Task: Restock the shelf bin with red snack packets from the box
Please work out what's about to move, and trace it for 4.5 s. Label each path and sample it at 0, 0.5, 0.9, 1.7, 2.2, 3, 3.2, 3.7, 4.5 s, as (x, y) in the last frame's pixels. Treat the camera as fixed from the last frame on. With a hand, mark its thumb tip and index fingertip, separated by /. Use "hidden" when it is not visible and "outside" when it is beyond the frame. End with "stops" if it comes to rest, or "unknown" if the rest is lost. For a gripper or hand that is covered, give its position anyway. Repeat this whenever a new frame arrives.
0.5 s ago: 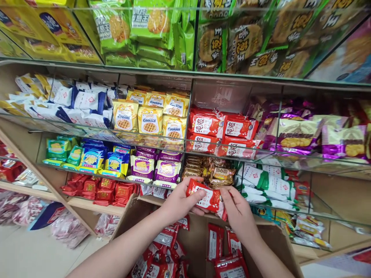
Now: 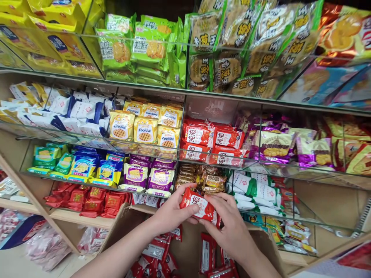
red snack packet: (200, 207) (231, 135) (229, 140) (232, 141) stops
red snack packet: hidden hidden hidden hidden hidden (194, 240) (198, 235) (209, 215) (210, 214)
left hand: (199, 205)/(196, 187) (198, 204)/(199, 194) (201, 210)/(201, 199) (202, 212)/(201, 205) (204, 214)/(202, 208) (196, 204)/(204, 208) (204, 211)/(204, 214) (202, 201)/(202, 199) (202, 203)/(197, 189)
right hand: (206, 217)/(205, 198) (239, 142)/(239, 131) (239, 140)/(233, 139) (204, 230)/(207, 235) unknown

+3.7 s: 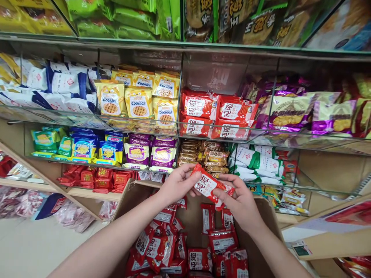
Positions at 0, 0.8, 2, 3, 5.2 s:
red snack packet: (209, 186) (210, 187) (199, 105) stops
left hand: (202, 174)/(203, 173) (202, 176)/(198, 165) (198, 176)/(200, 173) (203, 181)/(202, 179) (202, 179)/(203, 178)
right hand: (216, 192)/(219, 180) (219, 204)/(215, 177) (209, 115)/(203, 112) (185, 131)/(182, 109) unknown

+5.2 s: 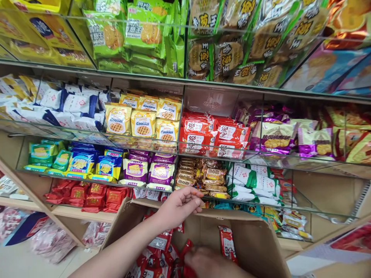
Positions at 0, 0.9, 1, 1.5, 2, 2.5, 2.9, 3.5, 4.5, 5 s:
red snack packet: hidden (208, 200) (206, 200) (206, 203) (252, 138) (230, 130) (235, 126) (230, 130) (233, 128) (233, 128)
red snack packet: hidden (193, 251) (193, 251) (193, 251) (193, 251) (193, 251) (193, 251) (193, 251) (193, 251) (198, 225)
left hand: (203, 198)/(203, 197) (198, 186)/(200, 196) (197, 185)/(198, 196) (197, 186)/(198, 197) (201, 194)/(202, 195) (202, 198)/(201, 198) (203, 198)/(202, 198) (202, 199)/(202, 199) (204, 201)/(203, 201) (204, 203)/(203, 202)

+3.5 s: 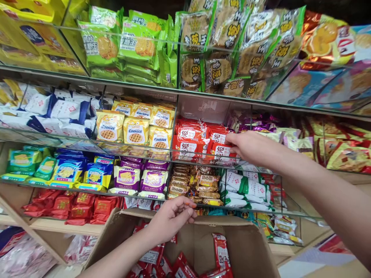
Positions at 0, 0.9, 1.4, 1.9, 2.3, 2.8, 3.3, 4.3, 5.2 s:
red snack packet: (183, 268) (183, 268) (190, 237) (195, 215) (198, 201) (199, 202) (197, 209) (211, 208) (222, 135)
left hand: (195, 209)/(195, 209) (197, 212)/(196, 211) (197, 213)/(196, 212) (197, 211)/(195, 210) (187, 205)/(196, 202) (190, 197)/(193, 190) (186, 197)/(185, 184) (196, 211)/(193, 201) (194, 213)/(192, 207)

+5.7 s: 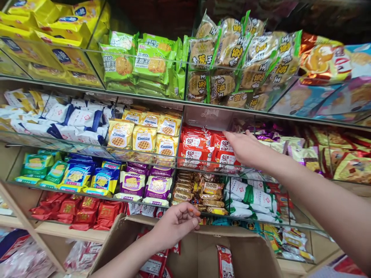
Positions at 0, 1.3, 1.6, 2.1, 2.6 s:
red snack packet: hidden hidden (207, 218) (198, 204) (188, 209)
left hand: (201, 222)/(197, 217) (200, 217)/(198, 215) (196, 206)/(201, 210) (198, 210)/(193, 199) (191, 214)/(186, 183)
right hand: (236, 146)/(223, 133) outside (205, 198)/(202, 191) (203, 210)/(202, 204) (200, 216)/(203, 198)

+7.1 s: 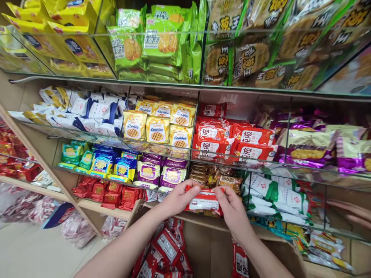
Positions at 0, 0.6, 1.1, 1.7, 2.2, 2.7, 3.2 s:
red snack packet: (205, 200) (203, 195) (206, 193) (205, 192) (207, 191) (254, 139) (230, 109)
left hand: (201, 188)/(204, 189) (202, 188)/(200, 186) (206, 200)/(199, 175) (201, 197)/(198, 175) (201, 196)/(196, 170) (199, 196)/(202, 185) (204, 218)/(206, 205)
right hand: (216, 189)/(214, 193) (209, 196)/(212, 188) (213, 197)/(215, 188) (213, 204)/(215, 193) (216, 198)/(220, 184) (259, 162)/(268, 142) (224, 111)/(225, 108)

